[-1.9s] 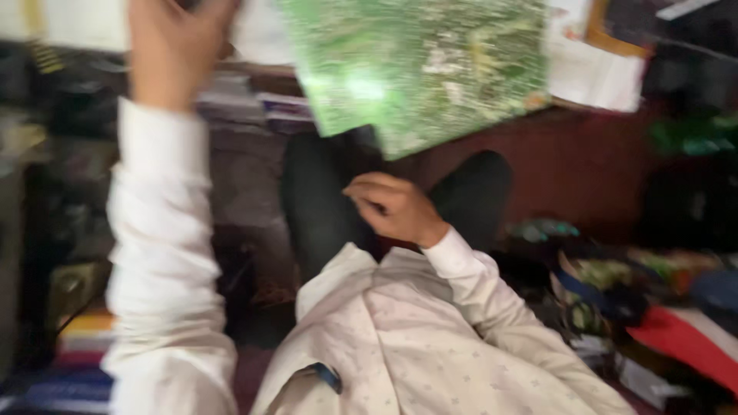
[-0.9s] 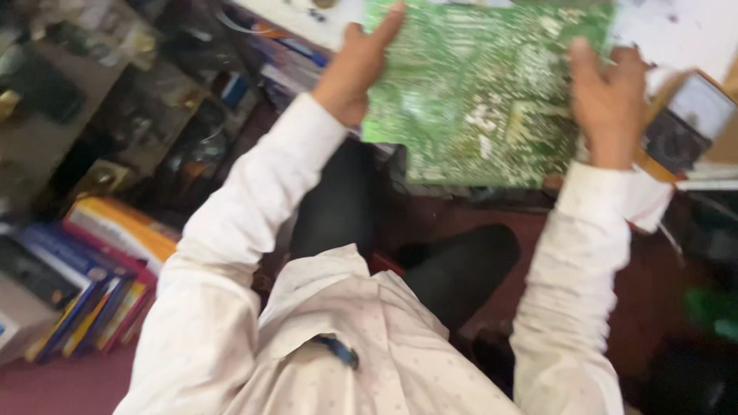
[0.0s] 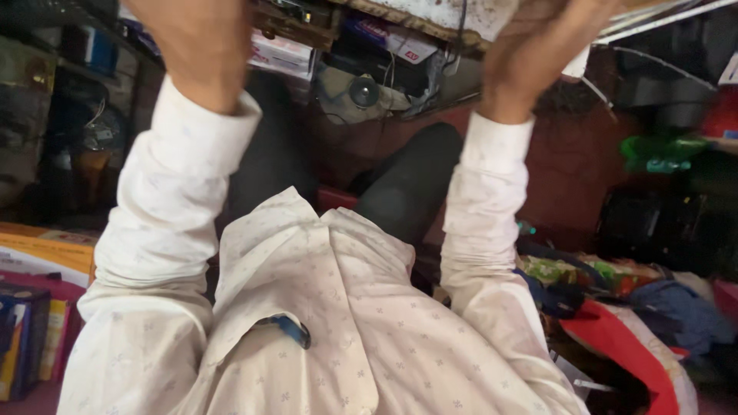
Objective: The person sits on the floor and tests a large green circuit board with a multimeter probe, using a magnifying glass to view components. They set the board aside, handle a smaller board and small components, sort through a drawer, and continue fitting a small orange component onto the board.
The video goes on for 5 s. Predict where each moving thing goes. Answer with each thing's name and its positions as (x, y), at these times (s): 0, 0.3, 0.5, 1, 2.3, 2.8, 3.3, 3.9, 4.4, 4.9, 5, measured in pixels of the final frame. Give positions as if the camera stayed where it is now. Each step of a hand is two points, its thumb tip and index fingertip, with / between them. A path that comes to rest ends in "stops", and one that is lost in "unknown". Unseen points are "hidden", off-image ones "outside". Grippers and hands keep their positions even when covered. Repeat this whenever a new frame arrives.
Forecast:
small circuit board with white round socket: hidden hidden hidden (502, 13) (376, 123) (357, 132) (348, 132) (345, 114) (351, 109) stops
small orange capacitor: hidden hidden hidden hidden hidden hidden hidden (416, 131) (396, 125) (385, 123) (385, 122)

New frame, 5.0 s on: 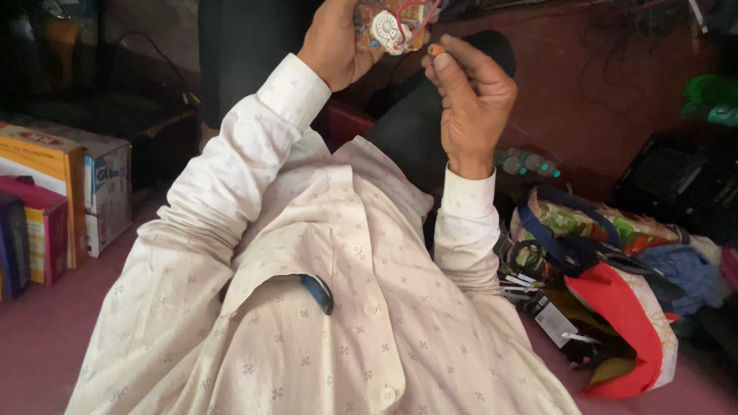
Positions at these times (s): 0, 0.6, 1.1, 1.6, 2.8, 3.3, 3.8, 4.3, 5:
small circuit board with white round socket: (390, 25) (391, 28) (389, 26) (388, 27) outside outside outside hidden hidden
small orange capacitor: (436, 50) (441, 47) (434, 51) (433, 52) (368, 55) hidden hidden hidden hidden
right hand: (443, 60)/(448, 40) (455, 58)/(448, 47) (445, 57)/(436, 53) (444, 59)/(435, 54) (379, 55)/(363, 32) (364, 38)/(351, 22) (301, 18)/(289, 0) outside outside

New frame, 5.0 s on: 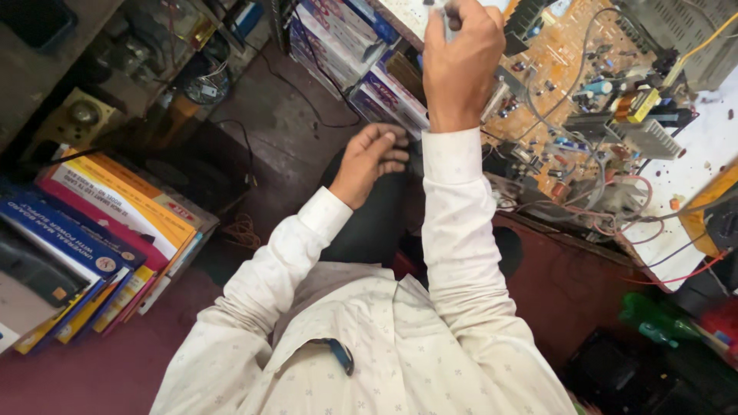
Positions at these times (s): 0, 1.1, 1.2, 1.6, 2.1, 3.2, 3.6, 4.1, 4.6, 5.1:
small dark capacitor: (445, 14) (396, 109) (397, 112) (398, 118) stops
left hand: (390, 134)/(402, 131) (382, 109)/(389, 95) (382, 111)/(389, 99) (386, 113)/(392, 102) (383, 113)/(392, 101) (387, 109)/(395, 100) (385, 107)/(395, 98) (387, 109)/(397, 102) (385, 108)/(396, 102) (381, 114)/(390, 103)
right hand: (434, 9)/(447, 11) (407, 116)/(408, 105) (407, 120)/(409, 106) (404, 125)/(408, 110) (400, 125)/(404, 112) (412, 120)/(403, 108) (411, 121)/(402, 108) (407, 123)/(399, 114) (404, 124)/(396, 110) (397, 122)/(397, 108)

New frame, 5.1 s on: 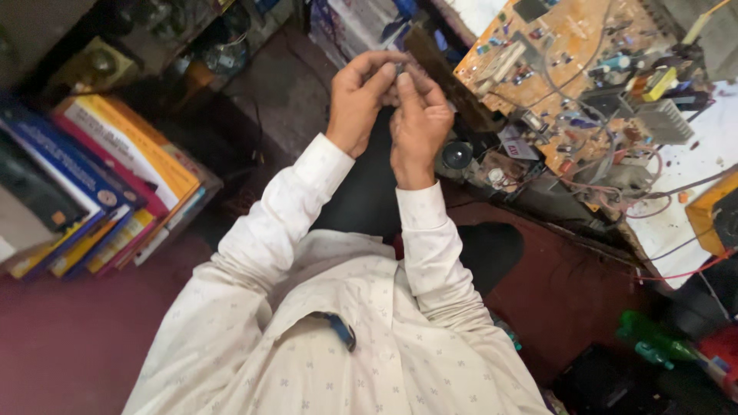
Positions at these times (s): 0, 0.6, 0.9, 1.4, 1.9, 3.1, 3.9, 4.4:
small dark capacitor: (400, 68) (349, 58) hidden hidden hidden hidden hidden hidden
left hand: (388, 67)/(397, 57) (340, 50)/(345, 45) (357, 57)/(370, 50) (389, 102)/(399, 88) (391, 109)/(395, 97) (349, 90)/(354, 84) (384, 79)/(391, 63) (386, 86)/(393, 70)
right hand: (403, 76)/(404, 63) outside (426, 12)/outside (402, 104)/(441, 77) (404, 117)/(432, 89) outside (397, 79)/(402, 57) (398, 89)/(405, 67)

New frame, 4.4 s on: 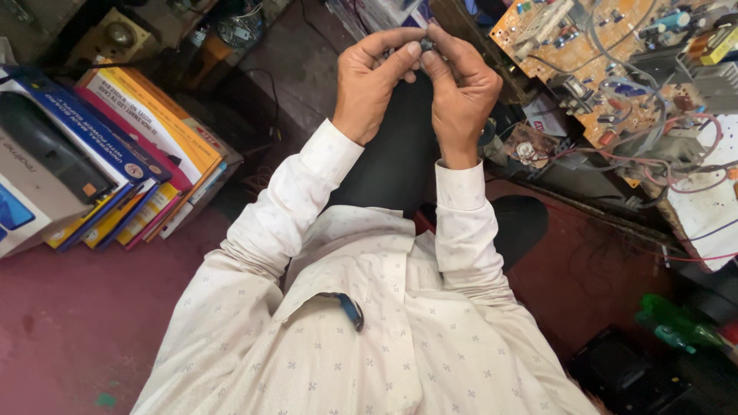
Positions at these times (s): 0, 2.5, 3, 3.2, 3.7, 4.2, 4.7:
small orange capacitor: hidden hidden hidden hidden hidden (559, 227) (522, 171)
right hand: (425, 53)/(434, 28) (486, 185)/(488, 176) (680, 172)/(679, 190) (677, 170)/(673, 185) (563, 213)/(560, 229) (528, 218)/(543, 195) (510, 168)/(536, 143)

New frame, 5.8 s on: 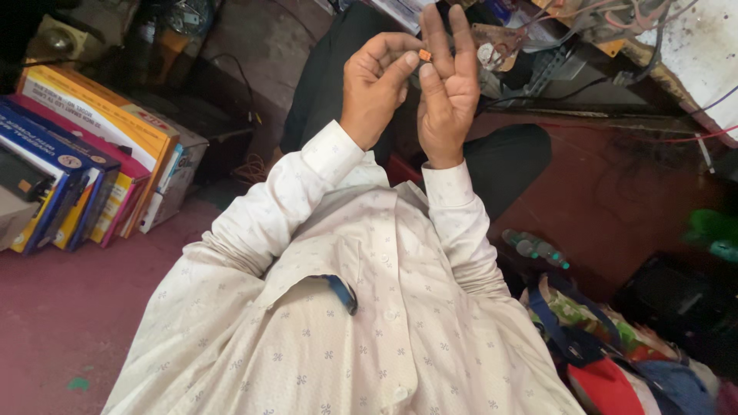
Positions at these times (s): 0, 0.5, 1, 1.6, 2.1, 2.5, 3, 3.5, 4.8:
small circuit board with white round socket: (494, 50) (494, 50) (494, 50) (499, 68) (458, 71) (454, 77) stops
small orange capacitor: (424, 55) (423, 53) (468, 90) (512, 126) (504, 121) (502, 122) (488, 106) (488, 103) hidden
left hand: (414, 55)/(418, 45) (411, 54)/(416, 45) (413, 98)/(416, 95) (467, 62)/(469, 66) (445, 82)/(447, 70) (447, 88)/(451, 68) (447, 92)/(453, 63) (452, 94)/(459, 65) (452, 105)/(455, 59)
right hand: (424, 69)/(457, 17) (421, 68)/(449, 20) (433, 106)/(430, 89) (521, 133)/(523, 120) (513, 129)/(513, 112) (511, 129)/(509, 114) (495, 113)/(499, 99) (491, 109)/(496, 98) (473, 113)/(479, 102)

